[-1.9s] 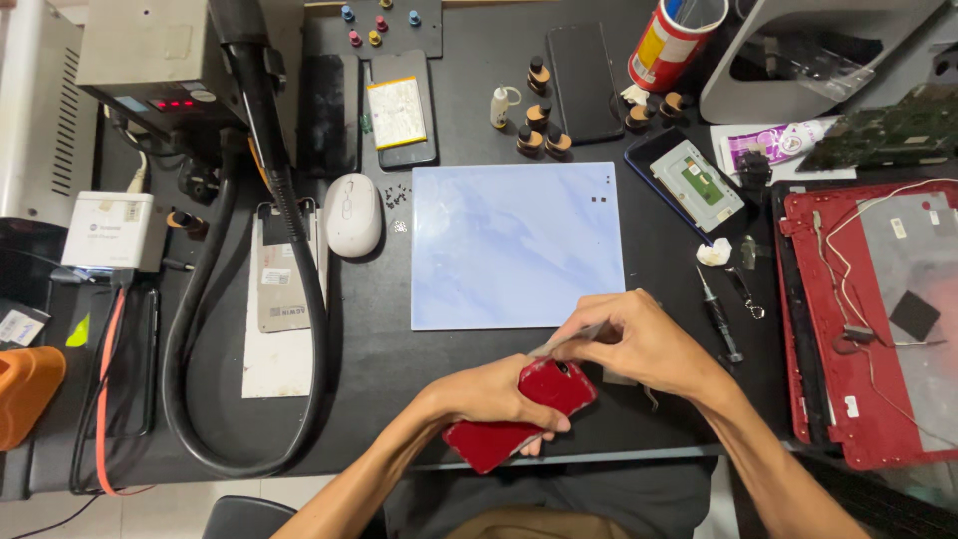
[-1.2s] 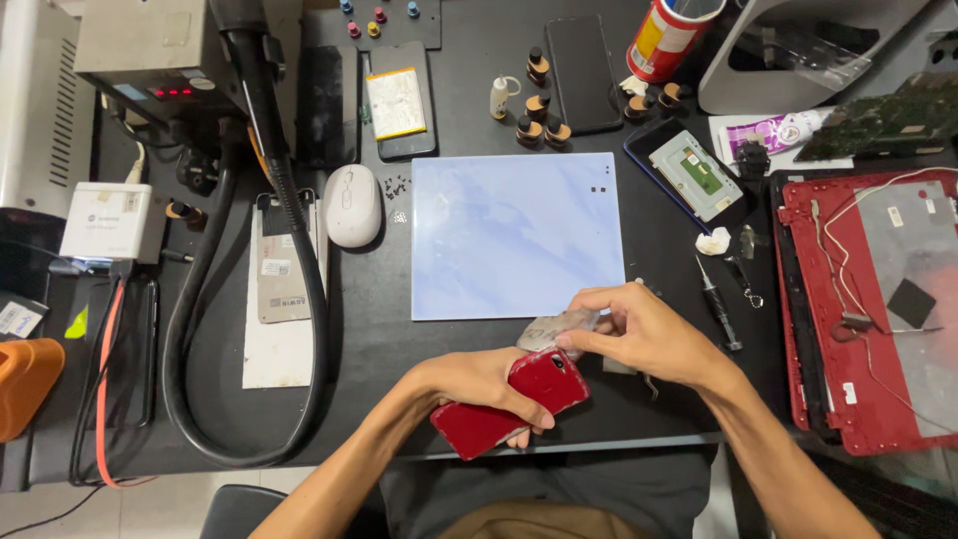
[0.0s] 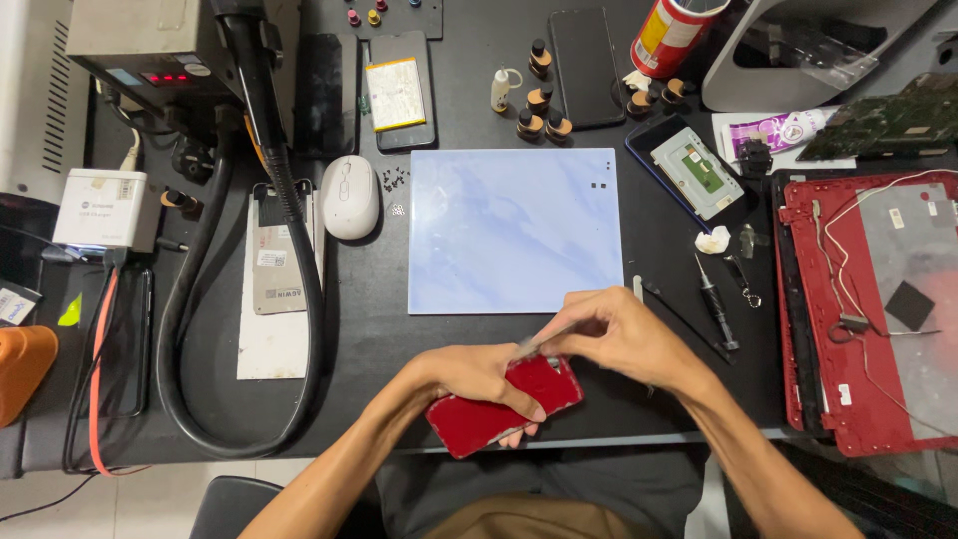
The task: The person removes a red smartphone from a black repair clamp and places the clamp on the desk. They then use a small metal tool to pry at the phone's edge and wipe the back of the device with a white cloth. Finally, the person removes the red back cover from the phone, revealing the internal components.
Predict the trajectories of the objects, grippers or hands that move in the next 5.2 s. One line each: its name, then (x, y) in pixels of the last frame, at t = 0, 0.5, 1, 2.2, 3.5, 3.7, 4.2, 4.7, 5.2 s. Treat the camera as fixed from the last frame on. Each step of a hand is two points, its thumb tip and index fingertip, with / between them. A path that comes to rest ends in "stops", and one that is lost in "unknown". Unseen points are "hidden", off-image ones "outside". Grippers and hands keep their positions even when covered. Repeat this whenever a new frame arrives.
red smartphone body: (504, 403) (513, 400) (484, 294) (487, 314) (487, 325) (487, 325) (500, 335) (520, 356) (514, 355)
red phone back cover with grey inside: (504, 403) (513, 400) (484, 294) (487, 314) (487, 325) (487, 325) (500, 335) (520, 356) (514, 355)
thin worn white pry card: (548, 340) (557, 330) (566, 344) (558, 346) (552, 344) (551, 343) (558, 333) (577, 311) (576, 316)
left hand: (536, 420)/(533, 421) (531, 402)/(545, 393) (478, 267)/(501, 237) (494, 277)/(488, 225) (490, 272)/(494, 241) (489, 272)/(492, 244) (511, 288)/(514, 259) (525, 303)/(533, 278) (467, 268)/(539, 276)
right hand: (548, 350)/(536, 341) (565, 347)/(556, 336) (545, 343)/(542, 329) (546, 329)/(539, 331) (540, 331)/(529, 328) (538, 330)/(529, 331) (545, 322)/(535, 321) (563, 301)/(556, 295) (572, 305)/(568, 294)

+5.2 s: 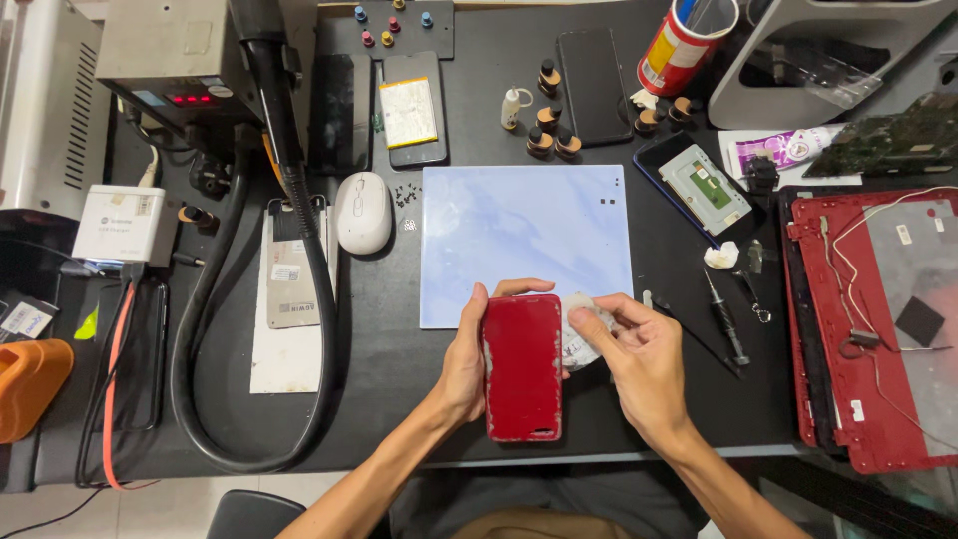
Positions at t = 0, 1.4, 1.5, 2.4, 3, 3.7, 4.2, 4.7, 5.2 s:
red smartphone body: (522, 368) (525, 375) (524, 375) (518, 379) (523, 376) (521, 392) (521, 397) stops
red phone back cover with grey inside: (522, 368) (525, 375) (524, 375) (518, 379) (523, 376) (521, 392) (521, 397) stops
thin worn white pry card: (584, 329) (585, 340) (584, 340) (583, 345) (595, 327) (594, 358) stops
left hand: (477, 282)/(547, 290) (485, 287)/(557, 300) (485, 289)/(555, 303) (501, 294)/(561, 315) (504, 298)/(567, 321) (506, 307)/(561, 351) (515, 315)/(564, 361) (513, 313)/(567, 363) (524, 317)/(567, 383)
right hand: (579, 319)/(576, 308) (578, 325)/(577, 309) (576, 324)/(574, 310) (574, 331)/(570, 319) (591, 315)/(584, 306) (582, 347)/(574, 336) (575, 351)/(568, 337) (578, 340)/(571, 324) (571, 352)/(563, 339)

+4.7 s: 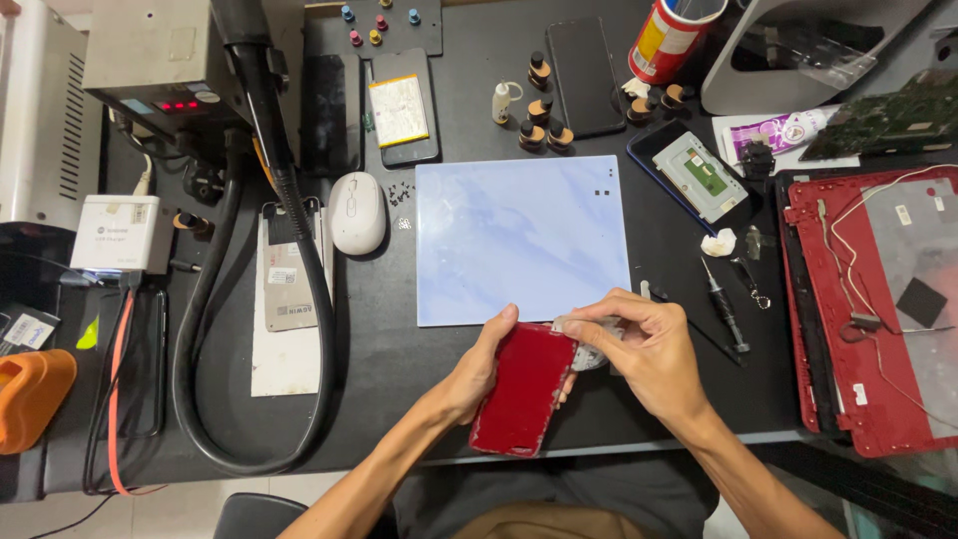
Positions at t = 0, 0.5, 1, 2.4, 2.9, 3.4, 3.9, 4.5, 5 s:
red smartphone body: (522, 389) (520, 396) (530, 400) (520, 400) (518, 404) (520, 397) (514, 370) (493, 343) (453, 317)
red phone back cover with grey inside: (522, 389) (520, 396) (530, 400) (520, 400) (518, 404) (520, 397) (514, 370) (491, 343) (449, 317)
thin worn white pry card: (588, 344) (589, 351) (584, 345) (556, 316) (557, 326) (554, 317) (521, 282) (489, 258) (424, 226)
left hand: (508, 307)/(565, 356) (519, 310)/(565, 376) (523, 309)/(574, 377) (487, 287)/(576, 351) (496, 288)/(576, 363) (494, 282)/(579, 358) (450, 270)/(556, 321) (429, 261)/(530, 291) (360, 237)/(473, 261)
right hand: (574, 332)/(566, 317) (566, 345)/(558, 332) (573, 336)/(565, 323) (594, 297)/(579, 250) outside outside (566, 331)/(572, 303) (495, 335)/(510, 330) (462, 346)/(483, 343)

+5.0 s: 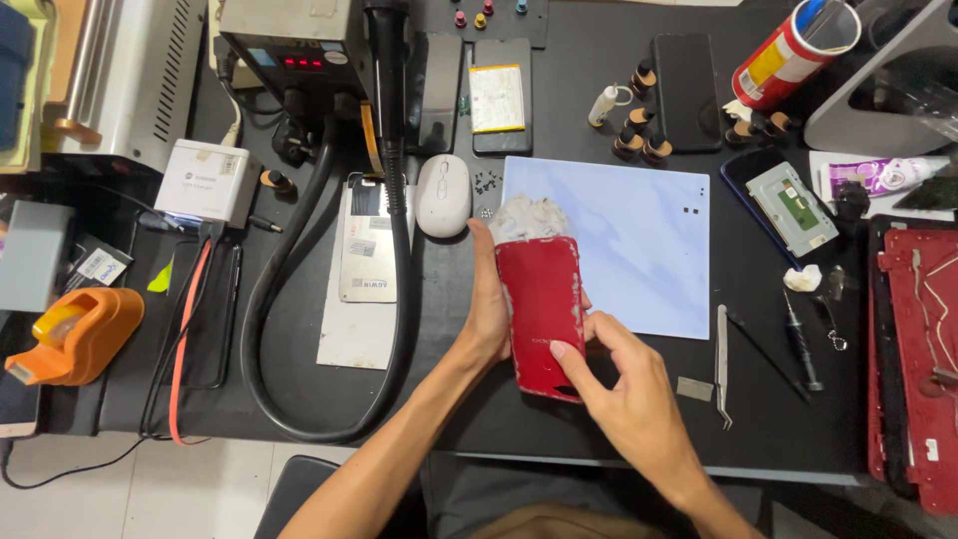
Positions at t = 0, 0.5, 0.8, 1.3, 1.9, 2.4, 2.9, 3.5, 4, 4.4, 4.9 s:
red smartphone body: (545, 317) (540, 309) (525, 304) (533, 308) (526, 312) (522, 315) (512, 311) (511, 304) (543, 349) (563, 360) (543, 349)
red phone back cover with grey inside: (543, 317) (523, 323) (477, 323) (503, 342) (524, 346) (551, 375) (566, 420) (650, 324) (629, 364) stops
thin worn white pry card: (528, 223) (525, 237) (504, 237) (522, 258) (539, 264) (563, 271) (513, 243) (478, 226) (573, 296) (676, 311) (747, 277)
left hand: (464, 225)/(568, 265) (455, 228)/(561, 264) (437, 224)/(541, 249) (457, 227)/(551, 257) (478, 233)/(551, 239) (508, 247)/(572, 254) (463, 220)/(539, 239) (445, 215)/(535, 252) (539, 248)/(596, 279) (564, 272)/(611, 331) (554, 308)/(585, 304)
right hand: (558, 348)/(576, 349) (533, 363)/(540, 350) (477, 407)/(491, 371) (487, 384)/(521, 331) (516, 371)/(522, 354) (542, 395)/(541, 357) (564, 457)/(555, 398) (658, 359)/(674, 332) (644, 322)/(639, 295) (700, 321)/(718, 266) (757, 290)/(813, 251)

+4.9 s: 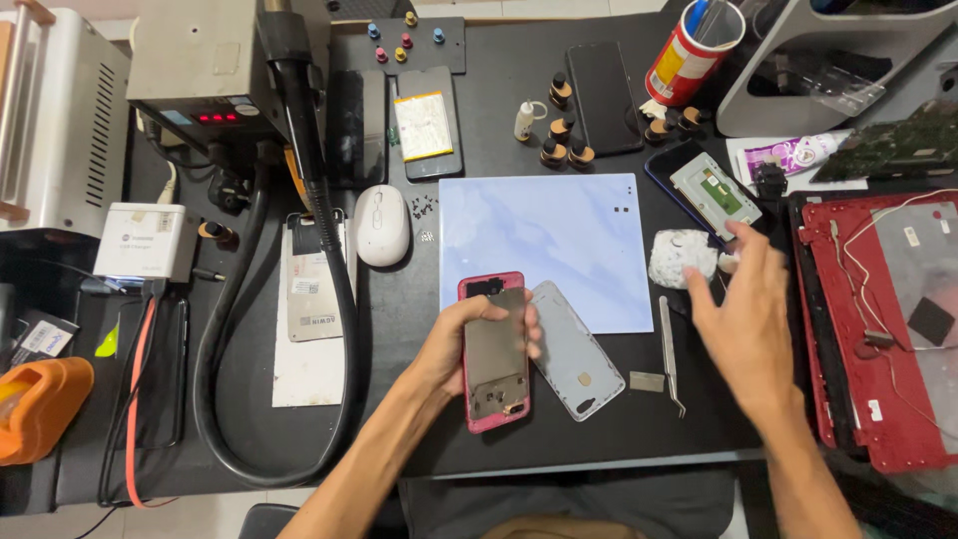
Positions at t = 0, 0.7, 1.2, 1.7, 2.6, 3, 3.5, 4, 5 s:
red smartphone body: (494, 352) (480, 327) (501, 315) (510, 303) (526, 289) stops
red phone back cover with grey inside: (572, 350) (581, 318) (608, 297) (608, 294) (553, 352) (567, 388) (571, 402) (560, 385) (571, 384)
left hand: (499, 311)/(531, 303) (474, 270)/(466, 269) (485, 282)/(462, 270) (501, 297)/(467, 255) (550, 313)/(557, 310) (590, 372)/(588, 368) (595, 368)/(599, 358) (576, 352)/(583, 345) (581, 362)/(575, 350)
right hand: (690, 269)/(734, 225) (578, 364)/(611, 284) (597, 348)/(651, 261) (594, 350)/(649, 264) (567, 377)/(607, 288) (604, 344)/(610, 335) (622, 321)/(627, 325) (754, 254)/(753, 274) (607, 329)/(611, 319)

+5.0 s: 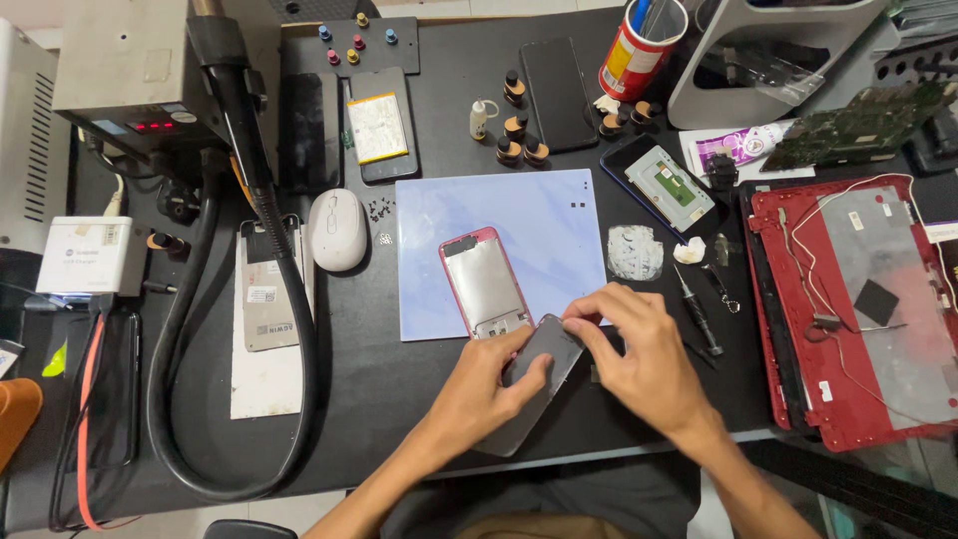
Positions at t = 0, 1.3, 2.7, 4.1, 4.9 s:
red phone back cover with grey inside: (530, 386) (530, 398) (518, 398) (520, 407) (505, 386)
left hand: (545, 362)/(540, 350) (544, 365)/(555, 349) (540, 379)/(540, 345) (549, 367)/(559, 351) (522, 354)/(534, 344)
right hand: (570, 328)/(573, 319) (611, 291)/(626, 297) (562, 357)/(567, 342) (568, 338)/(577, 329) (578, 313)/(587, 305)

